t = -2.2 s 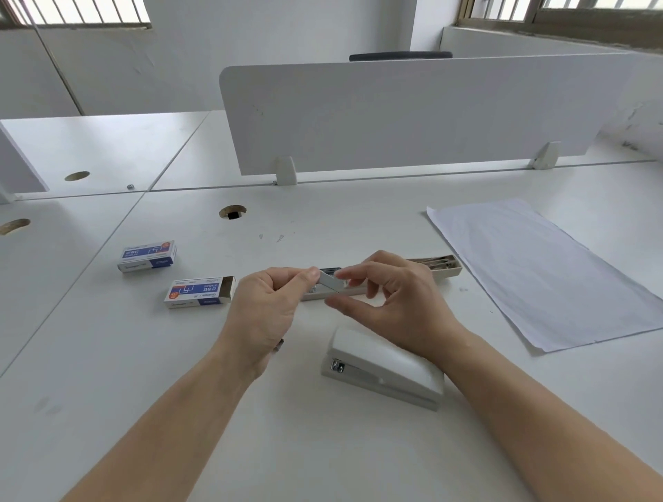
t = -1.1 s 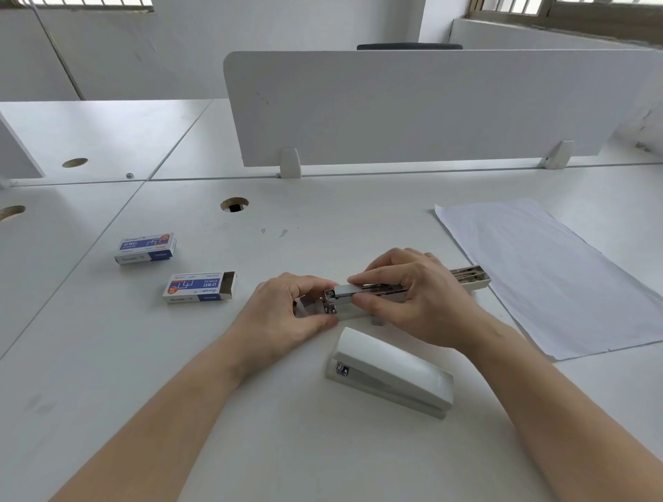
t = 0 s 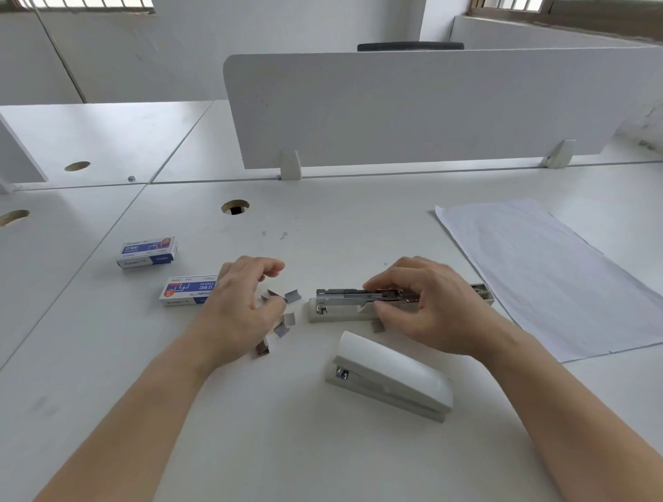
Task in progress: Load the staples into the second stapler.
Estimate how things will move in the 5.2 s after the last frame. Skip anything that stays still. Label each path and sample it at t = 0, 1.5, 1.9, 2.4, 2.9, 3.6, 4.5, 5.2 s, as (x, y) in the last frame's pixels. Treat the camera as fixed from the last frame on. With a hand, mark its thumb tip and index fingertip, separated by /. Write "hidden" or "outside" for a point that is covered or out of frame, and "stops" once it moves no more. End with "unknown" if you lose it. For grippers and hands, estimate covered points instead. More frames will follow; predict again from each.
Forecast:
white stapler: (378, 302) (352, 317) (345, 320) (343, 320) (345, 320) stops
strip of staples: hidden (341, 283) (347, 309) (341, 309) stops
left hand: (282, 300)/(288, 269) (340, 295)/(326, 262) (318, 330)/(331, 286) (319, 329)/(330, 290) (318, 327)/(329, 292) (318, 328)/(329, 296) (328, 322)/(331, 308) (331, 308)/(333, 311)
right hand: (378, 304)/(363, 288) (359, 289)/(351, 277) (364, 314)/(355, 305) (359, 311)/(349, 306) (348, 319)/(338, 309) (352, 312)/(350, 313) (346, 292)/(348, 296) (354, 310)/(351, 309)

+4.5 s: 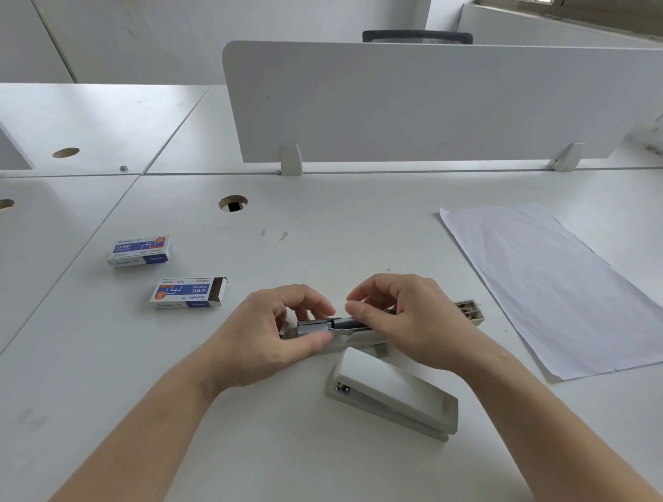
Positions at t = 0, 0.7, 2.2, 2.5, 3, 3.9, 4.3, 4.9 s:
left hand: (330, 336)/(334, 321) (334, 321)/(335, 324) (313, 324)/(337, 329) (308, 327)/(329, 331) (312, 326)/(329, 325) (313, 332)/(326, 337) (313, 327)/(325, 332) (311, 327)/(324, 327)
right hand: (349, 303)/(351, 306) (357, 323)/(353, 322) (365, 321)/(368, 330) (356, 324)/(358, 336) (348, 328)/(351, 331) (352, 320)/(354, 329) (353, 322)/(355, 333) (347, 328)/(348, 328)

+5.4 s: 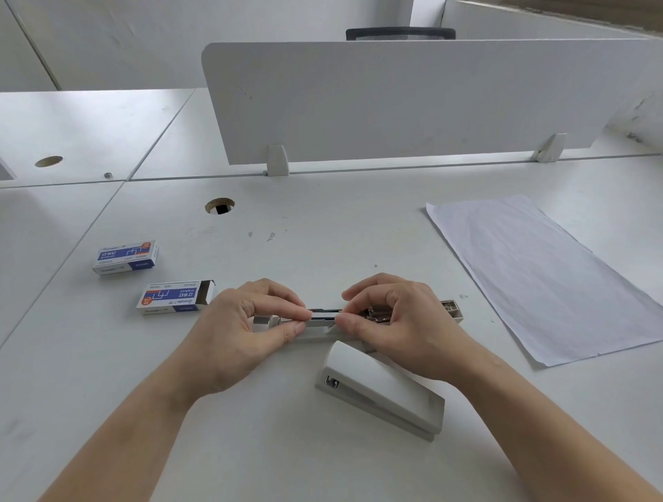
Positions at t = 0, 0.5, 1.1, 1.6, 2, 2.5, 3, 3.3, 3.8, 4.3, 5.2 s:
strip of staples: (323, 316) (329, 319) (323, 316) (321, 318) (322, 318) (330, 317) (335, 318) (342, 317) (339, 304) (329, 324) (331, 325)
left hand: (303, 325)/(316, 323) (303, 331)/(323, 325) (301, 328)/(310, 321) (300, 327)/(309, 319) (301, 326)/(314, 320) (299, 323)/(321, 319) (297, 323)/(331, 317) (296, 322)/(335, 312) (302, 327)/(312, 308) (305, 331)/(311, 310) (328, 334)/(335, 323)
right hand: (337, 317)/(340, 325) (345, 316)/(345, 324) (335, 306)/(340, 307) (337, 308)/(349, 319) (336, 307)/(344, 313) (346, 305)/(346, 309) (344, 311)/(344, 318) (337, 322)/(337, 314) (350, 309)/(333, 294) (344, 328)/(333, 322) (341, 332)/(332, 330)

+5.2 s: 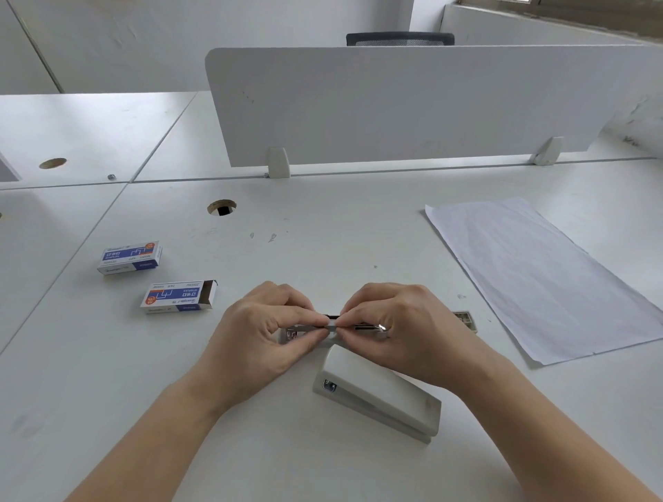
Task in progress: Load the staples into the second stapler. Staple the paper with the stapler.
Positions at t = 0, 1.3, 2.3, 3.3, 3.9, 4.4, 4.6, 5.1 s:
white stapler: (334, 333) (335, 332) (344, 329) (371, 297) (358, 314) (360, 308) (360, 309) (446, 274)
left hand: (328, 332)/(336, 322) (314, 334)/(322, 319) (312, 335)/(317, 317) (311, 320)/(309, 307) (326, 336)/(314, 297) (277, 303)/(286, 297) (276, 297)/(283, 296) (302, 269)/(298, 267)
right hand: (342, 330)/(332, 329) (353, 323)/(341, 320) (357, 332)/(348, 320) (428, 303)/(425, 224) (376, 284)/(367, 241) (349, 303)/(342, 254) (343, 308)/(338, 263) (424, 284)/(440, 233)

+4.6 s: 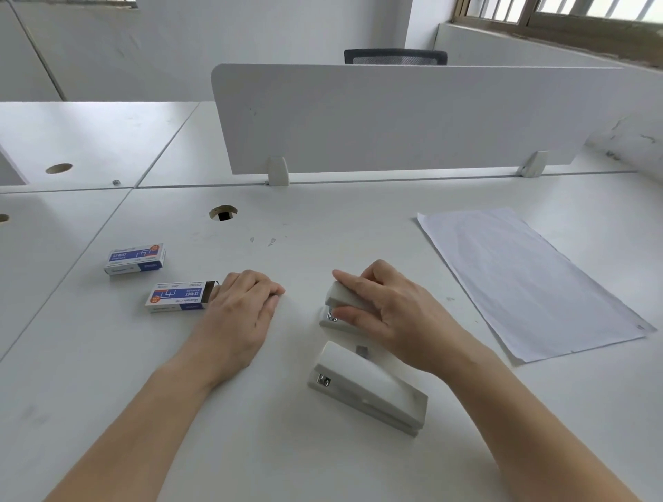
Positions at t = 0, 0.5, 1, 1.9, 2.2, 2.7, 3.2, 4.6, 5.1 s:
white stapler: (354, 308) (444, 279) (618, 332) (529, 326) (529, 327) (524, 328) (530, 336) (545, 346) (537, 347)
white paper sheet: (526, 282) (526, 282) (505, 273) (359, 253) (355, 255) (364, 254) (379, 273) (402, 267) (396, 267)
left hand: (275, 297)/(282, 297) (300, 271)/(296, 269) (479, 334)/(493, 316) (433, 300)/(433, 299) (444, 299)/(431, 304) (440, 303)/(436, 299) (472, 339)/(471, 328) (475, 334)/(482, 325) (417, 303)/(417, 281)
right hand: (339, 307)/(334, 265) (413, 285)/(428, 237) (583, 302)/(629, 267) (505, 327)/(499, 286) (521, 325)/(506, 295) (521, 321)/(508, 308) (505, 315)/(512, 322) (545, 296)/(516, 292) (487, 268)/(483, 257)

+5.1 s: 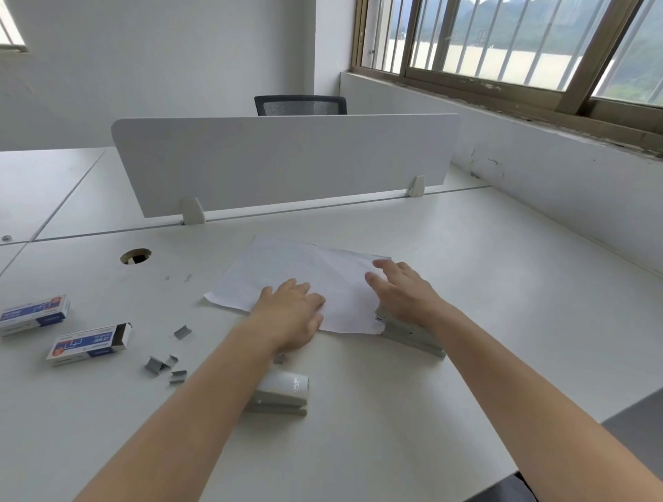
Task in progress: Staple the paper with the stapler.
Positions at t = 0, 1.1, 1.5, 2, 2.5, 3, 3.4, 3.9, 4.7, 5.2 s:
white stapler: (410, 329) (407, 325) (402, 314) (430, 307) (441, 308) (459, 314) stops
white stapler: (269, 391) (269, 391) (269, 391) (269, 391) (269, 391) (272, 398) (441, 300) (424, 310) (411, 326) (408, 330)
left hand: (321, 311)/(322, 293) (323, 311)/(324, 293) (317, 310)/(324, 290) (302, 294)/(298, 284) (289, 318)/(285, 337) (264, 275)/(276, 292) (336, 335)/(338, 309) (357, 345)/(355, 340) (364, 356)/(368, 334) (359, 351)/(368, 344)
right hand: (371, 274)/(373, 265) (375, 267)/(381, 255) (388, 303)/(391, 297) (424, 297)/(434, 295) (433, 300)/(448, 288) (282, 396)/(281, 355) (449, 309)/(442, 304) (430, 319)/(433, 317) (415, 332)/(414, 321) (408, 338)/(412, 327)

